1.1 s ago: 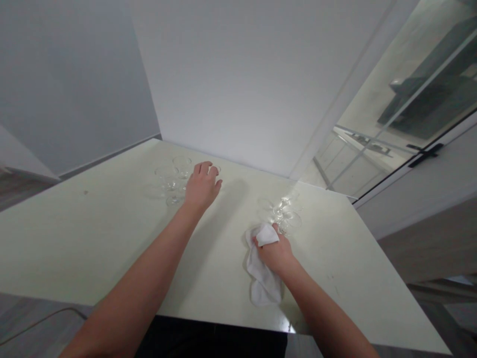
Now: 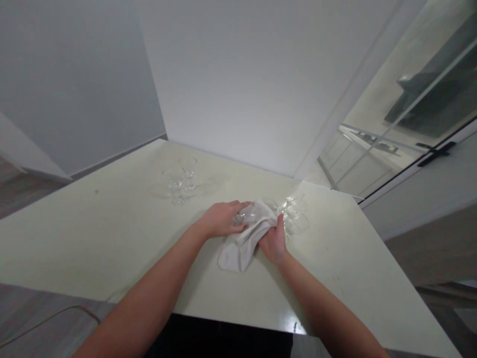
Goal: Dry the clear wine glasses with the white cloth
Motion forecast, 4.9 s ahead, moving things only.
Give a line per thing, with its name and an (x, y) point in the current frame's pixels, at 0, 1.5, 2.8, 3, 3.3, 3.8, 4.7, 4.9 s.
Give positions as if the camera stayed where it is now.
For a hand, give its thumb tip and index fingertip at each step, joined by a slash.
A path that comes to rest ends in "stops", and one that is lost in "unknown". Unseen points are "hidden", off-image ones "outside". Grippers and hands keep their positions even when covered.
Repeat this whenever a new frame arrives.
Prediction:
white cloth: (246, 241) (246, 243) (244, 239) (242, 245) (246, 251) (249, 254) (243, 259) (244, 257)
clear wine glass: (244, 216) (248, 221) (249, 220) (249, 225) (249, 226) (251, 225) (251, 231) (248, 231)
left hand: (246, 225)/(251, 204) (239, 202)/(234, 212) (236, 198)/(233, 209) (241, 209)/(235, 217) (240, 219)/(235, 223) (241, 209)/(234, 218) (243, 220)/(238, 223) (243, 230)/(238, 228)
right hand: (280, 215)/(250, 211) (245, 233)/(252, 217) (262, 220)/(253, 216) (250, 229)/(249, 220) (245, 236)/(244, 225) (248, 230)/(246, 224) (247, 240)/(248, 227) (249, 232)/(248, 228)

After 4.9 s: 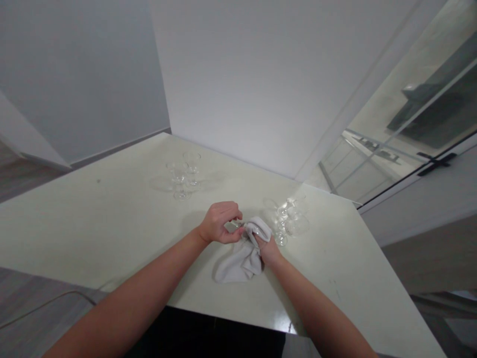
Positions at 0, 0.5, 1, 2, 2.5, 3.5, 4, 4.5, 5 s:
white cloth: (243, 256) (242, 256) (250, 248) (246, 244) (249, 253) (250, 250) (246, 241) (247, 251) (246, 252)
clear wine glass: (249, 230) (250, 227) (251, 222) (253, 223) (252, 221) (251, 220) (241, 204) (249, 196) (272, 194)
left hand: (244, 228)/(239, 226) (244, 211)/(239, 216) (240, 198)/(234, 209) (254, 224)/(254, 208) (252, 222)/(257, 208) (256, 228)/(255, 215) (249, 211)/(244, 196) (255, 205)/(246, 187) (273, 203)/(268, 191)
right hand: (249, 231)/(248, 227) (250, 230)/(249, 224) (258, 223)/(247, 227) (242, 241)/(240, 250) (244, 240)/(241, 254) (247, 234)/(246, 252) (253, 221)/(246, 221) (242, 237)/(240, 236) (241, 242)/(237, 241)

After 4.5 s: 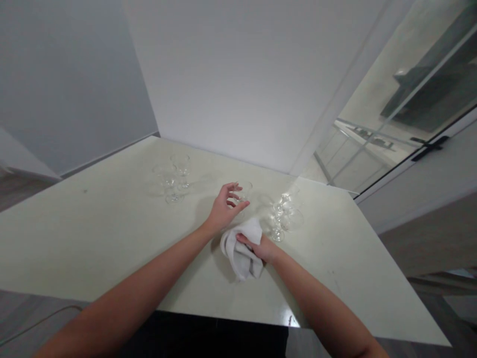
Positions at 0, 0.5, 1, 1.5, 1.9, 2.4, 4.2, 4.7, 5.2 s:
white cloth: (243, 250) (242, 251) (241, 252) (241, 250) (240, 249) (243, 240) hidden (236, 231) (249, 221)
clear wine glass: (241, 195) (266, 190) (270, 192) stops
clear wine glass: (164, 181) (164, 181) (164, 181) (164, 181) (164, 181) (164, 181) (162, 179) (156, 176) (235, 214)
left hand: (248, 203)/(238, 186) (267, 200)/(262, 188) (258, 208)/(259, 206) (260, 209)/(263, 208) (259, 209)/(262, 209) (248, 189)/(247, 194) (182, 175)/(148, 171) (179, 176)/(147, 168) (238, 220)/(243, 210)
right hand: (237, 237)/(235, 235) (236, 242)/(232, 240) (236, 241)/(231, 242) (236, 240)/(233, 241) (235, 238)/(231, 236) (257, 216)/(236, 228) unknown

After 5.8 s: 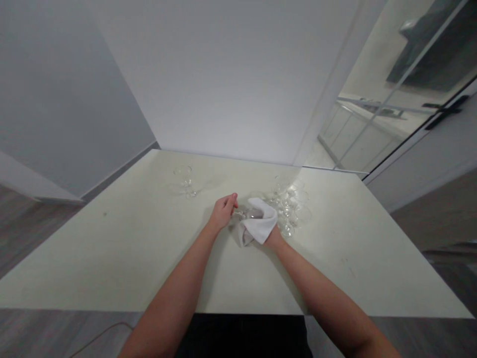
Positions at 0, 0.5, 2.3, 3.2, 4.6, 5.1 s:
white cloth: (258, 224) (257, 224) (255, 228) (260, 240) hidden hidden
clear wine glass: (250, 214) (250, 214) (250, 213) (251, 225) (256, 217) (259, 215)
left hand: (236, 196)/(237, 209) (235, 194)/(235, 208) (228, 188)/(230, 207) (234, 204)/(233, 215) (239, 196)/(233, 210) (248, 209)/(247, 209)
right hand: (245, 222)/(250, 205) (246, 223)/(251, 206) (260, 217)/(253, 209) (252, 223)/(251, 223) unknown

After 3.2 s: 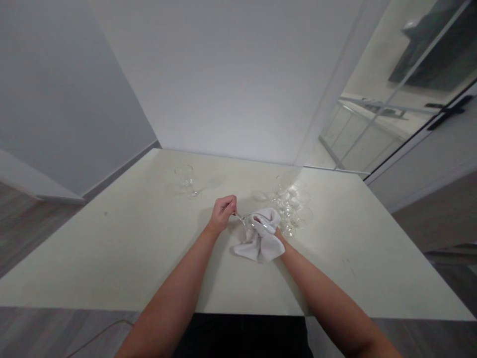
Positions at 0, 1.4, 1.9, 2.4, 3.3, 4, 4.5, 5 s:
clear wine glass: (252, 225) (257, 217) (259, 215) (253, 216) stops
left hand: (234, 203)/(234, 215) (240, 196)/(234, 210) (249, 209)/(247, 209) (248, 212)/(252, 201) (249, 211)/(252, 200) (252, 214)/(253, 204) stops

